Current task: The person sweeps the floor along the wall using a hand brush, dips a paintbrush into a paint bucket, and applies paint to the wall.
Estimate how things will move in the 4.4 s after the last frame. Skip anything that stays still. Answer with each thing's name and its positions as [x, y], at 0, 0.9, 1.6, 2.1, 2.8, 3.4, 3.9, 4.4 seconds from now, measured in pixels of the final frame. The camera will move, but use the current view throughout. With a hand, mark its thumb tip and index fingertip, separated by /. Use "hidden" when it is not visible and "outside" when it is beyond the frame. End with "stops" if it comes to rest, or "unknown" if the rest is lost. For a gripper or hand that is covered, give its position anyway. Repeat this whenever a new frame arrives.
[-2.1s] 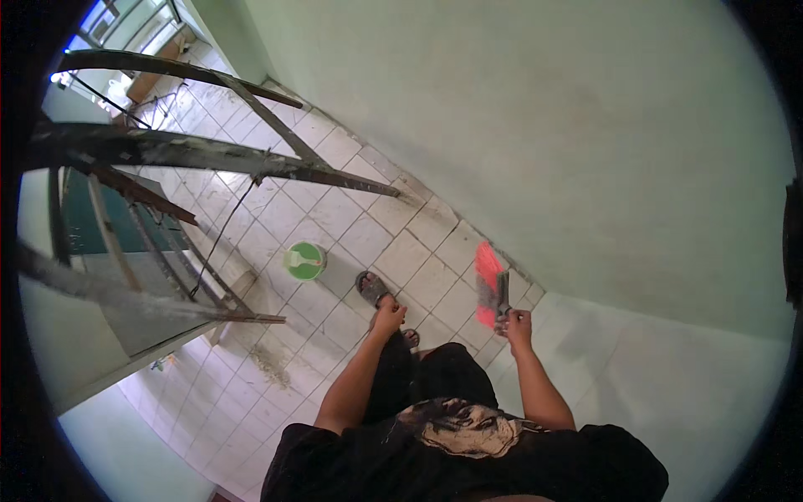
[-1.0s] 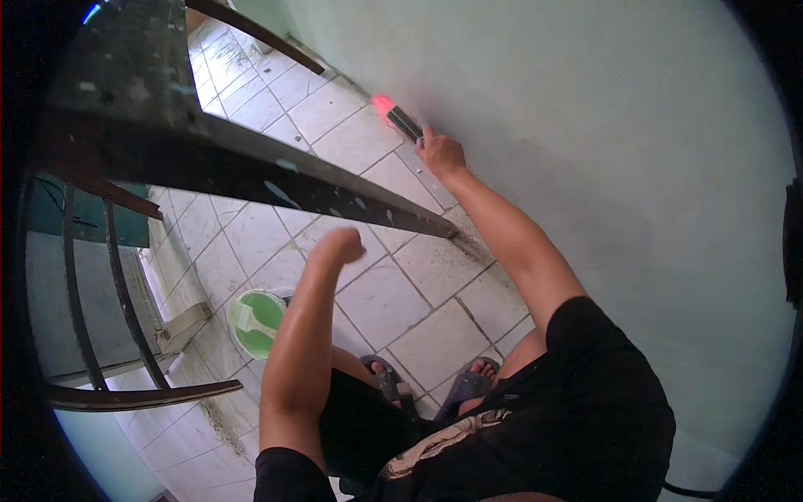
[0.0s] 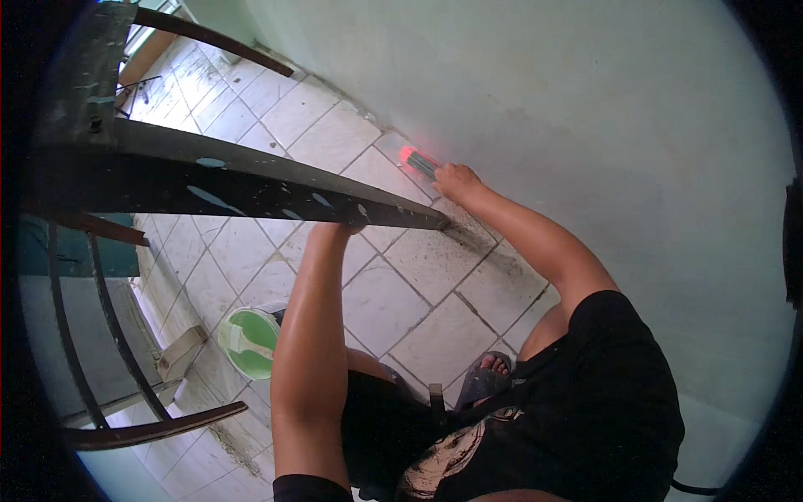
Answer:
pink and gray hand brush: [427, 168] [442, 201] [452, 211] [456, 234] [426, 293] [430, 285] [453, 256] [471, 263]
left hand: [367, 203]/[358, 202] [371, 202]/[371, 195] [367, 199]/[369, 188] [371, 185]/[369, 173] [392, 173]/[391, 169] [387, 181]/[394, 176] [405, 182]/[401, 181] [399, 177]/[398, 180]
right hand: [434, 188]/[444, 184] [450, 215]/[454, 203] [447, 199]/[460, 192] [474, 228]/[476, 234] [447, 296]/[446, 307] [447, 291]/[453, 299] [468, 265]/[470, 273] [489, 276]/[485, 282]

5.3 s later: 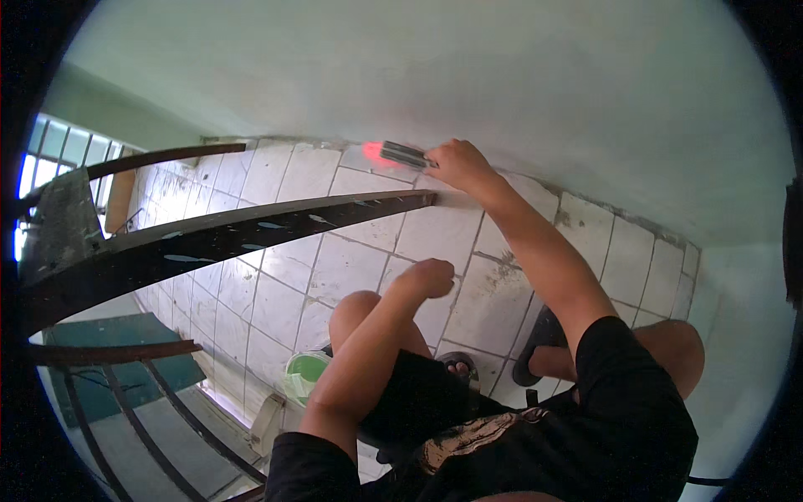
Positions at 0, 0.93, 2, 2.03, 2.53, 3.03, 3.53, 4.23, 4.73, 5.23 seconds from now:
pink and gray hand brush: [405, 157] [440, 173] [451, 168] [446, 159] [478, 205] [559, 262] [576, 276] [517, 279] [587, 312] [585, 371]
left hand: [448, 282]/[445, 282] [457, 301]/[453, 296] [469, 292]/[466, 285] [470, 292]/[466, 285] [478, 283]/[473, 279] [517, 300]/[510, 295] [516, 302]/[511, 300] [519, 319]/[517, 316] [538, 278]/[529, 272] [563, 285]/[553, 279]
right hand: [428, 174]/[438, 166] [460, 184]/[458, 171] [469, 185]/[474, 180] [461, 179]/[466, 174] [487, 192]/[499, 194] [574, 262]/[570, 271] [589, 293]/[583, 299] [529, 294]/[534, 297] [599, 326]/[593, 331] [590, 388]/[581, 392]

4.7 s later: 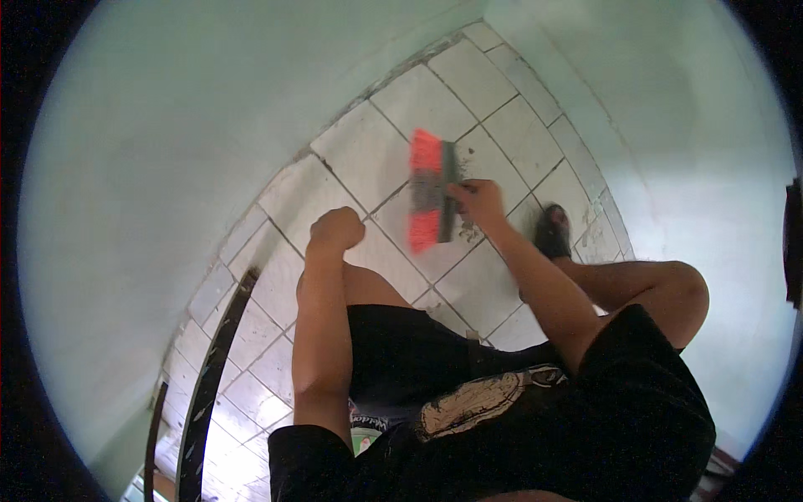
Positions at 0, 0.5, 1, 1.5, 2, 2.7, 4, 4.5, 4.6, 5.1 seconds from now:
pink and gray hand brush: [433, 191] [503, 213] [405, 191] [545, 241] [474, 193] [590, 253] [582, 230] [615, 265] [594, 231] [594, 298]
left hand: [360, 230]/[352, 232] [383, 207]/[375, 209] [403, 158]/[403, 155] [434, 162]/[433, 160] [446, 164]/[448, 162] [471, 172]/[468, 168] [460, 181]/[458, 178] [470, 180]/[469, 178] [471, 179]/[470, 176] [485, 182]/[483, 175]
right hand: [455, 187]/[459, 193] [524, 219]/[523, 228] [428, 193]/[429, 202] [561, 245]/[565, 251] [498, 196]/[499, 201] [602, 254]/[601, 261] [598, 240]/[595, 245] [630, 271]/[626, 274] [610, 244]/[606, 245] [607, 306]/[607, 311]

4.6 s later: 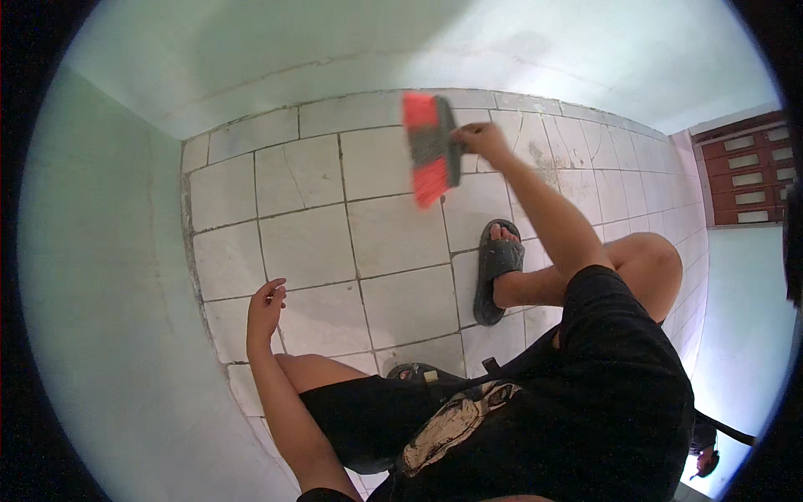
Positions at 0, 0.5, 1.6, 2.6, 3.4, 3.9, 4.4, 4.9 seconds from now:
pink and gray hand brush: [432, 147] [519, 171] [573, 181] [244, 406] [335, 499] [398, 422] [442, 422] [458, 387]
left hand: [282, 287]/[284, 279] [288, 281]/[287, 269] [292, 286]/[291, 279] [286, 418]/[295, 406] outside outside [361, 499]/[365, 490] [529, 476]/[536, 468]
right hand: [457, 137]/[459, 138] [537, 163]/[545, 164] [586, 155]/[593, 165] [255, 392]/[252, 383] [336, 488]/[334, 484] [419, 406]/[417, 401] [447, 425]/[435, 420] [477, 379]/[472, 381]

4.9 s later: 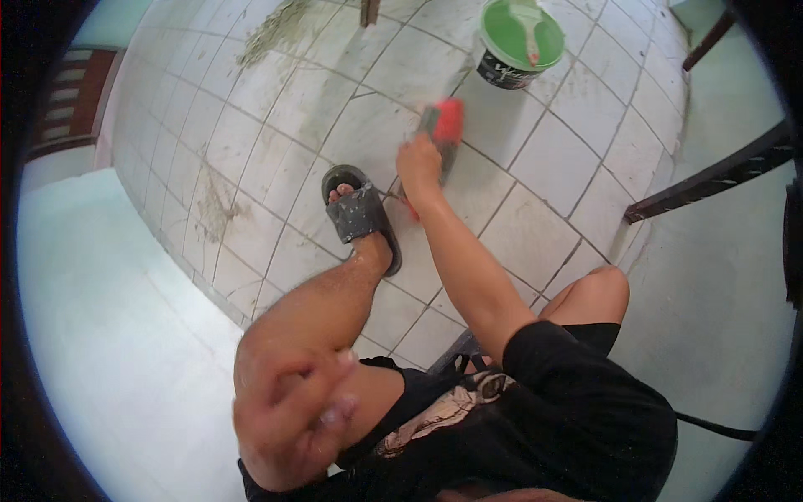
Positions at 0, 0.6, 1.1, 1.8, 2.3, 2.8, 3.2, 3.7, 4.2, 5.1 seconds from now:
pink and gray hand brush: [434, 152] [433, 155] [435, 102] [383, 87] [613, 83] [580, 108] [461, 104] [303, 87] [334, 105] [230, 190]
left hand: [351, 400]/[344, 356] [336, 162]/[332, 150] [352, 178]/[345, 183] [335, 186]/[329, 193] [346, 165]/[340, 163] [361, 165]/[356, 169] [355, 173]/[352, 176] [315, 168]/[310, 162] [337, 198]/[334, 200] [392, 245]/[386, 235]
right hand: [411, 144]/[417, 144] [466, 148]/[480, 143] [420, 111]/[423, 115] [417, 104]/[429, 106] [609, 100]/[609, 104] [553, 144]/[553, 146] [412, 125]/[413, 128] [298, 75]/[301, 78] [325, 112]/[328, 112] [276, 174]/[265, 169]

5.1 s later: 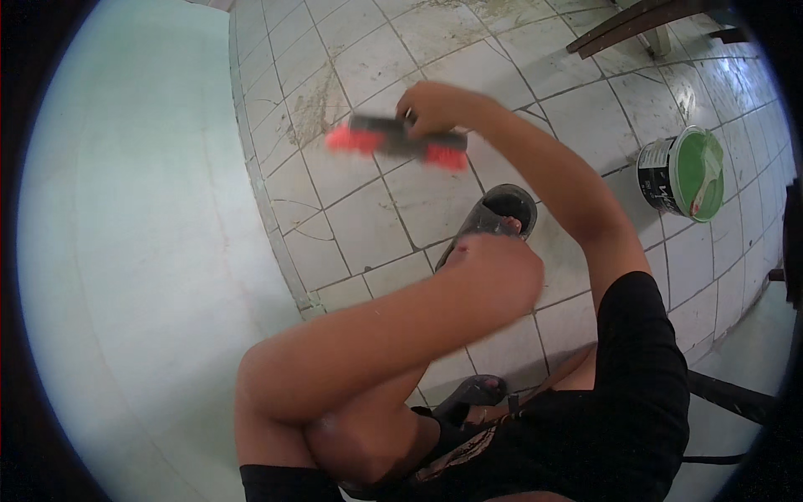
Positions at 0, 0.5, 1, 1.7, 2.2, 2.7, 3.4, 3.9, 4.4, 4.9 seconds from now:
pink and gray hand brush: [398, 142] [400, 144] [402, 162] [387, 86] [483, 305] hidden hidden hidden hidden hidden
left hand: [502, 296]/[498, 279] [484, 330]/[478, 309] [482, 321]/[468, 297] [510, 259]/[487, 246] [620, 253]/[595, 221] [698, 468]/[702, 449] [661, 302]/[665, 285] [645, 414]/[659, 396] unknown
right hand: [415, 132]/[404, 118] [394, 127]/[388, 119] [410, 166]/[405, 160] [416, 97]/[417, 90] [476, 247]/[482, 230] [640, 400]/[642, 386] [599, 408]/[610, 410] [511, 476]/[506, 472] outside outside

